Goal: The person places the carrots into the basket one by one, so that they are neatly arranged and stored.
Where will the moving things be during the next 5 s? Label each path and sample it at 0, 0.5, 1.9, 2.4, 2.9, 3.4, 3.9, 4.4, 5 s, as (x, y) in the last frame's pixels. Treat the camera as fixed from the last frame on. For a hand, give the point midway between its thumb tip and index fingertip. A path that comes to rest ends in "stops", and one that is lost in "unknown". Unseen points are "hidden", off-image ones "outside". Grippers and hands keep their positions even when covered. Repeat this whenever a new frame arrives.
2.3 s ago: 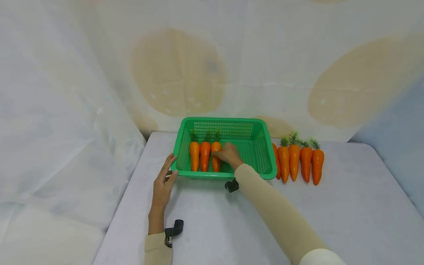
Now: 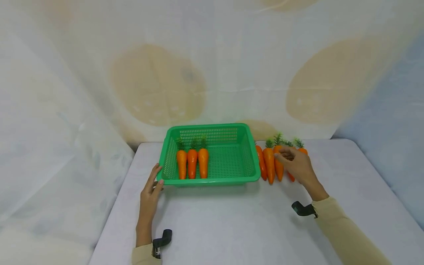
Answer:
orange toy carrot: (303, 154) (303, 154) (303, 163) (307, 165) (309, 161) (303, 156) (289, 154) (272, 152) (255, 150)
right hand: (278, 152) (294, 156) (305, 164) (310, 166) (312, 161) (305, 155) (290, 152) (274, 149) (256, 147)

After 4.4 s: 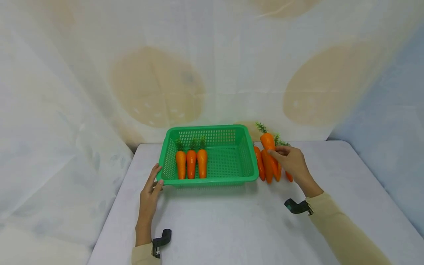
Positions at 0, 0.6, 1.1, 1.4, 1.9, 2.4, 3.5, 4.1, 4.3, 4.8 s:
orange toy carrot: (270, 151) (253, 149) (241, 149) (234, 150) (225, 154) (217, 156) (213, 160) stops
right hand: (272, 149) (255, 147) (242, 149) (236, 149) (226, 153) (219, 157) (215, 161) (215, 162) (215, 162) (219, 155)

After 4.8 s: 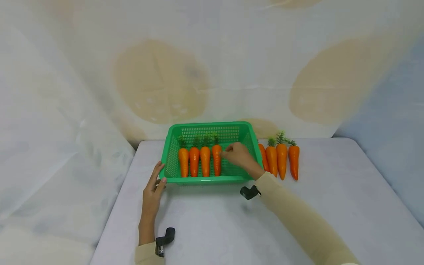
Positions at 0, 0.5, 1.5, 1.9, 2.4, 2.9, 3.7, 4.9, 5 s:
orange toy carrot: (294, 160) (294, 160) (294, 160) (294, 160) (295, 161) (294, 162) (301, 156) (285, 148) (279, 147)
right hand: (223, 153) (240, 148) (285, 149) (295, 154) (297, 160) (296, 161) (302, 154) (287, 145) (281, 144)

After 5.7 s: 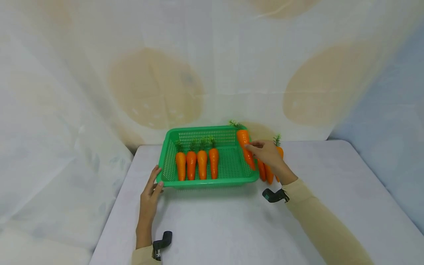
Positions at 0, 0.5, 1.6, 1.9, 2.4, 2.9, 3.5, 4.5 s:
orange toy carrot: (246, 147) (232, 151) (225, 159) stops
right hand: (247, 146) (233, 150) (228, 160) (227, 162) (226, 164) (228, 161) (250, 145) (283, 156)

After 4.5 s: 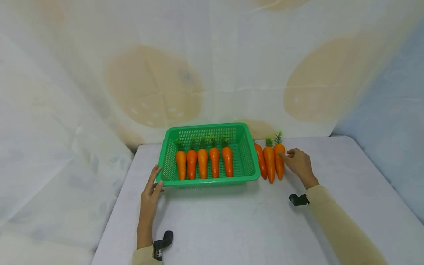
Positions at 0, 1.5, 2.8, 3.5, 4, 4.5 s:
orange toy carrot: (280, 160) (285, 152) (251, 145) (240, 147) (236, 161) (236, 161)
right hand: (284, 154) (287, 150) (253, 141) (242, 144) (250, 140) (271, 145)

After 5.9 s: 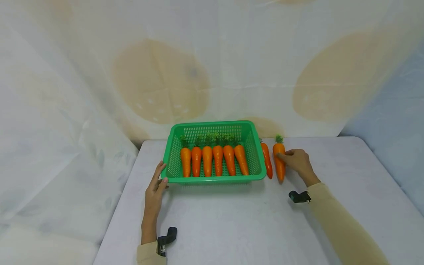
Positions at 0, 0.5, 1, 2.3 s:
orange toy carrot: (280, 160) (282, 153) (271, 146) (221, 149)
right hand: (282, 155) (284, 147) (272, 139) (223, 142)

